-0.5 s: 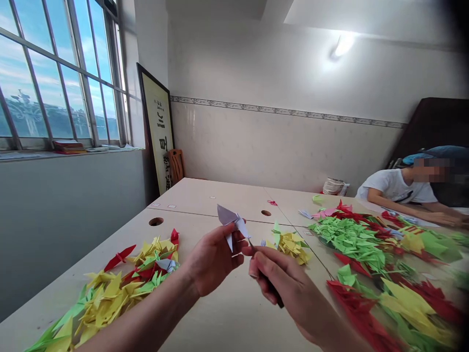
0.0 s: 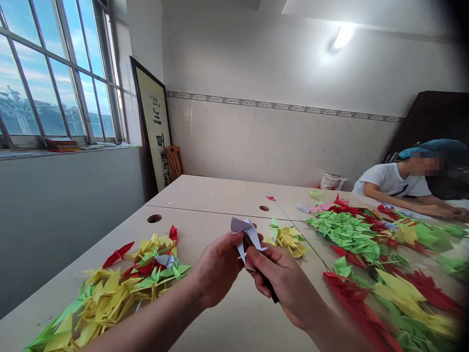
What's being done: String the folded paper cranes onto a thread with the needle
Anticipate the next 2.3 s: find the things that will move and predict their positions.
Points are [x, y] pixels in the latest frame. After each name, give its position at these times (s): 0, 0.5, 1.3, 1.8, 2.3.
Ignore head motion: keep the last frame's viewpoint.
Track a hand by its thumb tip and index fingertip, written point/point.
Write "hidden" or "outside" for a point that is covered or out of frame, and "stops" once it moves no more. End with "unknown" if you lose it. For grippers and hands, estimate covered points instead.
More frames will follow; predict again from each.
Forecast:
pale lavender paper crane: [239, 230] [237, 232] [244, 249] [289, 222] [289, 222]
pale lavender paper crane: [252, 235] [263, 252] [260, 254] stops
black thread snips: [267, 284] [281, 234] [272, 246] [304, 239] [299, 241]
left hand: [243, 235]/[257, 231] [245, 233]/[249, 231] [249, 242]/[250, 241] [183, 228]/[189, 220] [167, 249]/[175, 250]
right hand: [247, 246]/[250, 267] [262, 235]/[259, 232] [259, 242]/[259, 246] [291, 227]/[294, 228] [284, 228]/[287, 227]

